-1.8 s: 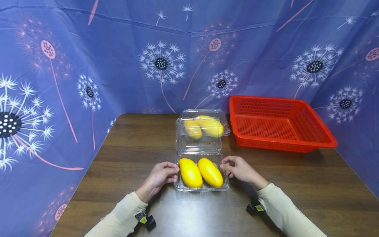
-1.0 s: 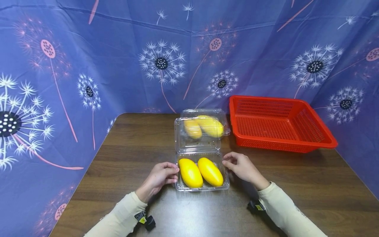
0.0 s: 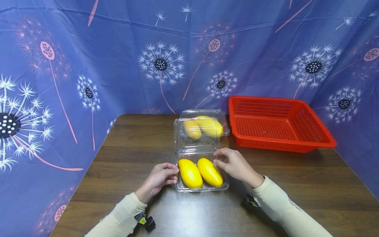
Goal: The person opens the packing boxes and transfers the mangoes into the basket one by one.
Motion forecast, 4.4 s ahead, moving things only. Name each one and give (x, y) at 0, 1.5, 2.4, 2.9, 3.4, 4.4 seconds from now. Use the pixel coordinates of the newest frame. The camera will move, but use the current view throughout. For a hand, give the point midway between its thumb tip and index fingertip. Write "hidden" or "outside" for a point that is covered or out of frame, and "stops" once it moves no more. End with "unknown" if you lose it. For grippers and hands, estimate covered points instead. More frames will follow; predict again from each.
yellow mango: (210, 172) (209, 172) (208, 172) (207, 169) (209, 165) (217, 152)
right hand: (218, 160) (205, 172) (205, 173) (204, 167) (206, 164) (215, 148)

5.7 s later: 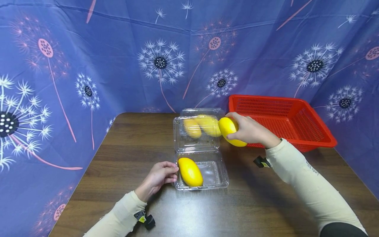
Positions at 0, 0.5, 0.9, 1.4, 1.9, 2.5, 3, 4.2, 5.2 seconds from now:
yellow mango: (232, 132) (239, 125) (246, 119) (250, 116) (251, 115) (250, 114) (248, 113) (242, 120) (241, 118)
right hand: (231, 127) (238, 119) (245, 113) (251, 111) (252, 110) (251, 109) (249, 109) (244, 117) (244, 117)

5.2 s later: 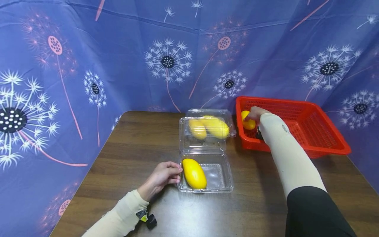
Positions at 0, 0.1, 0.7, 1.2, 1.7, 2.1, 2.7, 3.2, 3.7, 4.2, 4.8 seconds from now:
left hand: (185, 171) (185, 171) (184, 170) (184, 170) (183, 170) (184, 170) (183, 170) (183, 170) (182, 167) (181, 164) (182, 163)
right hand: (252, 120) (251, 120) (254, 114) (258, 109) (258, 109) (255, 107) (250, 109) (247, 111) (243, 111) (237, 117) (231, 126)

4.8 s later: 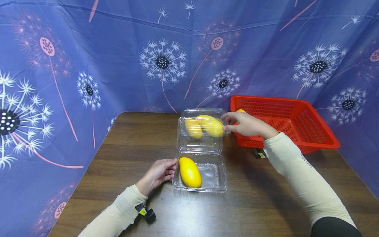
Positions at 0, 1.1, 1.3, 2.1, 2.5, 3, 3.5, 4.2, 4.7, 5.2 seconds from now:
right hand: (226, 124) (219, 134) (217, 136) (210, 145) (206, 151) (201, 159) (197, 166) (193, 170) (191, 171) (188, 171)

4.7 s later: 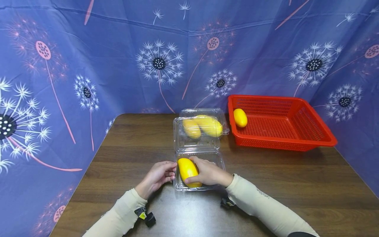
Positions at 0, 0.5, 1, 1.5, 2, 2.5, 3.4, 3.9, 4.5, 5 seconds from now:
yellow mango: (189, 172) (189, 173) (189, 172) (190, 172) (191, 172) (193, 171) (197, 168) (199, 163) (201, 158) (204, 153)
right hand: (189, 171) (187, 171) (187, 172) (188, 170) (190, 169) (192, 168) (196, 165) (197, 160) (200, 155) (203, 149)

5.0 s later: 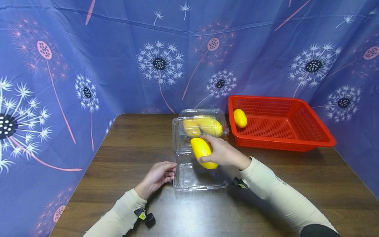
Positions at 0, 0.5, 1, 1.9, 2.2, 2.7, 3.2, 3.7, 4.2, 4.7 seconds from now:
yellow mango: (204, 153) (209, 147) (212, 143) (220, 134) (222, 130) (226, 126) (230, 122) (233, 117) (236, 113) (240, 112)
right hand: (203, 149) (208, 142) (213, 137) (220, 127) (222, 124) (226, 120) (230, 116) (234, 112) (237, 108) (241, 105)

